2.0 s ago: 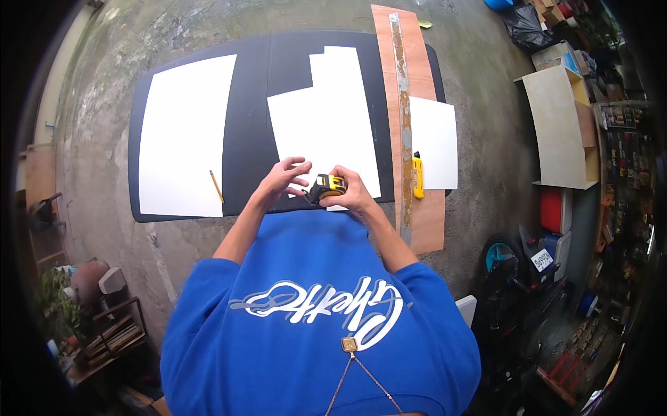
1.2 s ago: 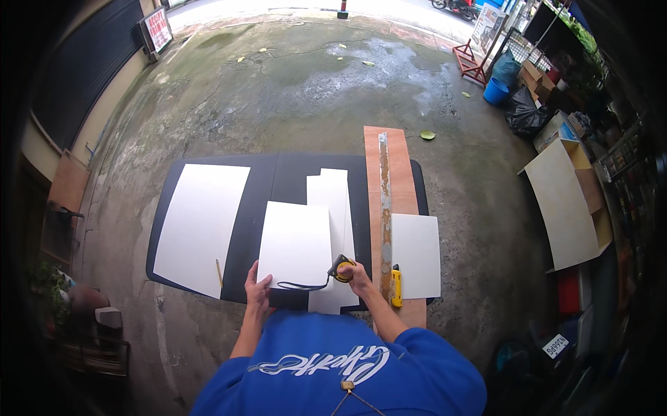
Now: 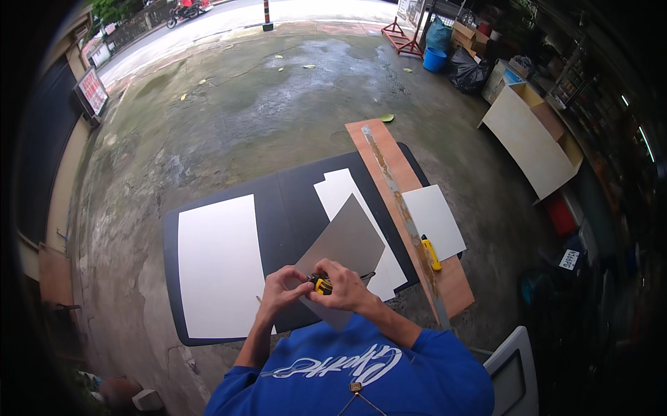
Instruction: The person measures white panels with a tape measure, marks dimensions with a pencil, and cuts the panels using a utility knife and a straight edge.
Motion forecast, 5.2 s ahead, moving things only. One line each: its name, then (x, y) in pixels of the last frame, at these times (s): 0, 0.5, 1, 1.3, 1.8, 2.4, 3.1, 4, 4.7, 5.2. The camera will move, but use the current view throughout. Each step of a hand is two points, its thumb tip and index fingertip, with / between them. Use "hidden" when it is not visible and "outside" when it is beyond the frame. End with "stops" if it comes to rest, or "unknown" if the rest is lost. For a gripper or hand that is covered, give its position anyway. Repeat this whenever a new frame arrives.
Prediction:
yellow and black tape measure: (322, 285) (377, 297) (386, 285) (382, 288) (390, 287) (380, 296) (382, 275) (329, 312) (390, 301) (417, 300)
white panel with grey back: (342, 255) (306, 236) (314, 227) (314, 234) (299, 237) (284, 239) (289, 245) (286, 254) (273, 237) (325, 308)
left hand: (312, 287)/(305, 283) (266, 266)/(262, 265) (273, 264)/(260, 245) (269, 267)/(252, 255) (243, 286)/(230, 274) (223, 279)/(212, 268) (230, 264)/(223, 254) (297, 292)/(296, 285) (278, 313)/(279, 310) (267, 309)/(273, 306)
right hand: (312, 293)/(320, 273) (369, 296)/(366, 291) (378, 279)/(376, 278) (371, 279)/(369, 279) (382, 281)/(377, 282) (372, 290)/(368, 293) (389, 247)/(385, 241) (319, 312)/(320, 304) (383, 288)/(376, 281) (412, 287)/(402, 280)

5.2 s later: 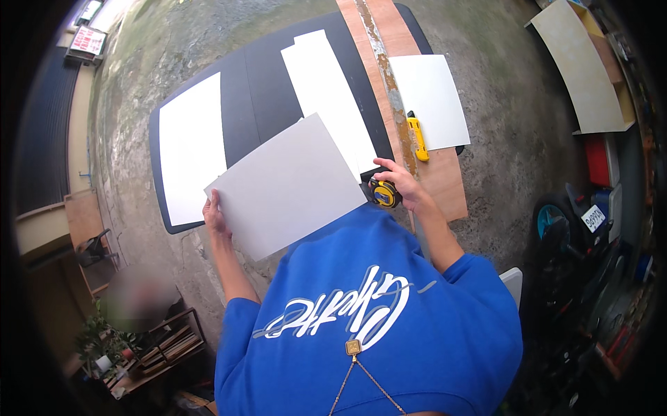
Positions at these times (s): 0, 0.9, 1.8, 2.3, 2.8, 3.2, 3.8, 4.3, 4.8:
yellow and black tape measure: (385, 193) (268, 171) (191, 162) (224, 159) (340, 120) (345, 102) (287, 82) (303, 84) (304, 86)
white panel with grey back: (287, 187) (317, 155) (308, 160) (378, 95) (366, 95) stops
left hand: (212, 191)/(221, 187) (250, 175)/(261, 154) (173, 170)/(207, 155) (212, 170)/(238, 150) (351, 126)/(345, 121) (356, 105)/(345, 103) (292, 81)/(286, 80) (312, 78)/(311, 77) (312, 81)/(310, 82)
right hand: (377, 175)/(372, 164) (260, 162)/(272, 148) (362, 141)/(377, 130) (418, 73)/(428, 72) (371, 94)/(369, 94) (369, 99)/(364, 94) (421, 53)/(423, 54) (418, 52)/(420, 51) (420, 57)/(417, 51)

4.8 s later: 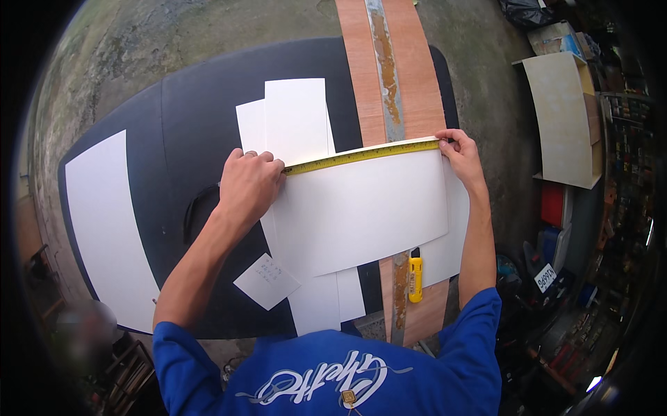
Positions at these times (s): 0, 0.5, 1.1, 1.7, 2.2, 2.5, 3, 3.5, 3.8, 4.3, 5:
yellow pencil: (157, 305) (157, 305) (157, 305) (157, 305) (157, 305) (157, 305) (157, 305) (168, 309) (164, 312) (209, 303) (354, 259)
left hand: (277, 175)/(272, 173) (277, 181)/(273, 175) (278, 179)/(271, 178) (270, 185)/(274, 176) (271, 184)/(275, 178) (269, 176)/(274, 174) (279, 176)/(279, 184) (289, 172)/(289, 183) (281, 170)/(282, 180) (275, 167)/(277, 174) (266, 176)/(275, 170)
right hand: (440, 144)/(437, 131) (441, 147)/(438, 133) (442, 150)/(435, 139) (439, 151)/(435, 136) (440, 155)/(439, 139) (440, 154)/(440, 139) (374, 221)/(378, 215) (187, 342)/(184, 331) (177, 333)/(179, 328) (173, 330)/(174, 326) (339, 261)/(335, 254)

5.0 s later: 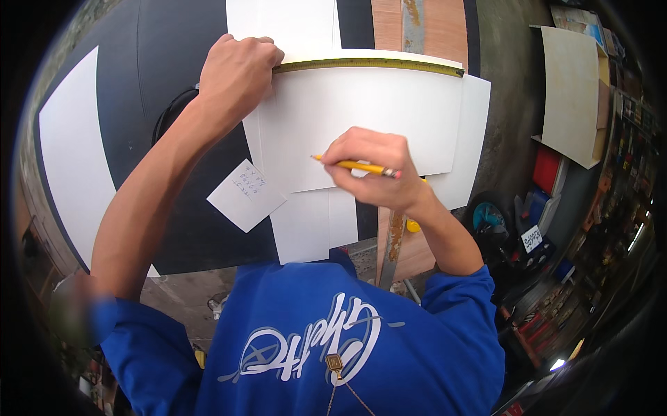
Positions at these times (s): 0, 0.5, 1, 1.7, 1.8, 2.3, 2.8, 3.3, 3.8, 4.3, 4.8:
yellow pencil: (356, 165) (422, 75) (418, 78) stops
right hand: (336, 169)/(332, 159) (397, 75)/(401, 73) (396, 72)/(409, 79) (393, 73)/(406, 80) (393, 73)/(405, 80) (393, 73)/(404, 80) (401, 70)/(409, 78) stops

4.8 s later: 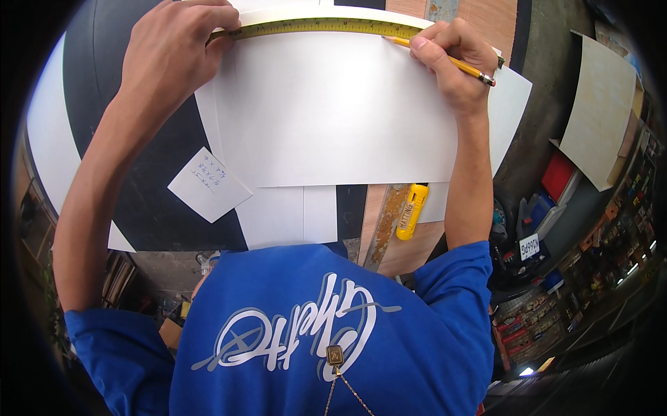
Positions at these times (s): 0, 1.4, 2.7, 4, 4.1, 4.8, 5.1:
yellow and black tape measure: (198, 43) (199, 43) (229, 168) (228, 178) (227, 178) (231, 186) (230, 182)
yellow pencil: (441, 58) (440, 59) (481, 181) (484, 180) (484, 180) (468, 201) (435, 190)
left hand: (219, 36)/(225, 27) (219, 35)/(227, 26) (245, 164)/(247, 159) (239, 169)/(241, 169) stops
right hand: (418, 43)/(431, 55) (424, 39)/(427, 51) (467, 169)/(472, 168) (460, 168)/(474, 166) (460, 167)/(474, 165) (450, 191)/(454, 193) (417, 184)/(422, 189)

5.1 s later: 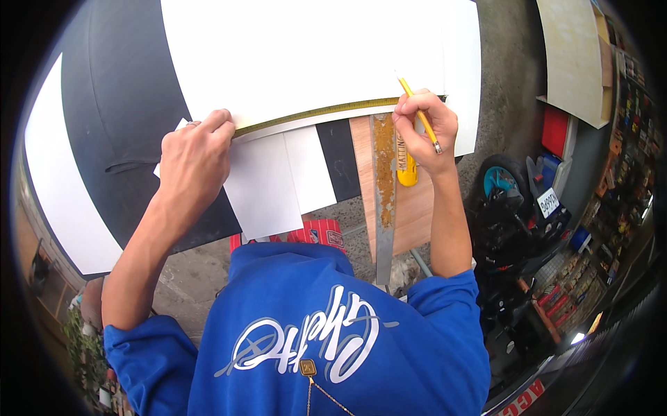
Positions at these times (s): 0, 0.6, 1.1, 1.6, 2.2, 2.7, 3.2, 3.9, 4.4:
yellow and black tape measure: (211, 142) (215, 142) (212, 143) (211, 144) (210, 144) (210, 144) (210, 144) (208, 145) (163, 180)
yellow pencil: (419, 112) (412, 118) (385, 124) (385, 122) (382, 122) (382, 122) (382, 122) (401, 107) (316, 159)
left hand: (221, 140)/(222, 136) (220, 141)/(220, 138) (219, 139)/(220, 138) (217, 139)/(220, 138) (219, 140)/(220, 138) (221, 138)/(221, 138) (220, 138)/(221, 137) (222, 142)/(224, 138) (220, 174)/(177, 151)
right hand: (400, 114)/(405, 112) (393, 112)/(395, 113) (375, 117)/(378, 123) (365, 114)/(380, 125) (363, 114)/(377, 125) (363, 115)/(380, 126) (363, 115)/(377, 125) (382, 103)/(395, 111) (303, 154)/(305, 165)

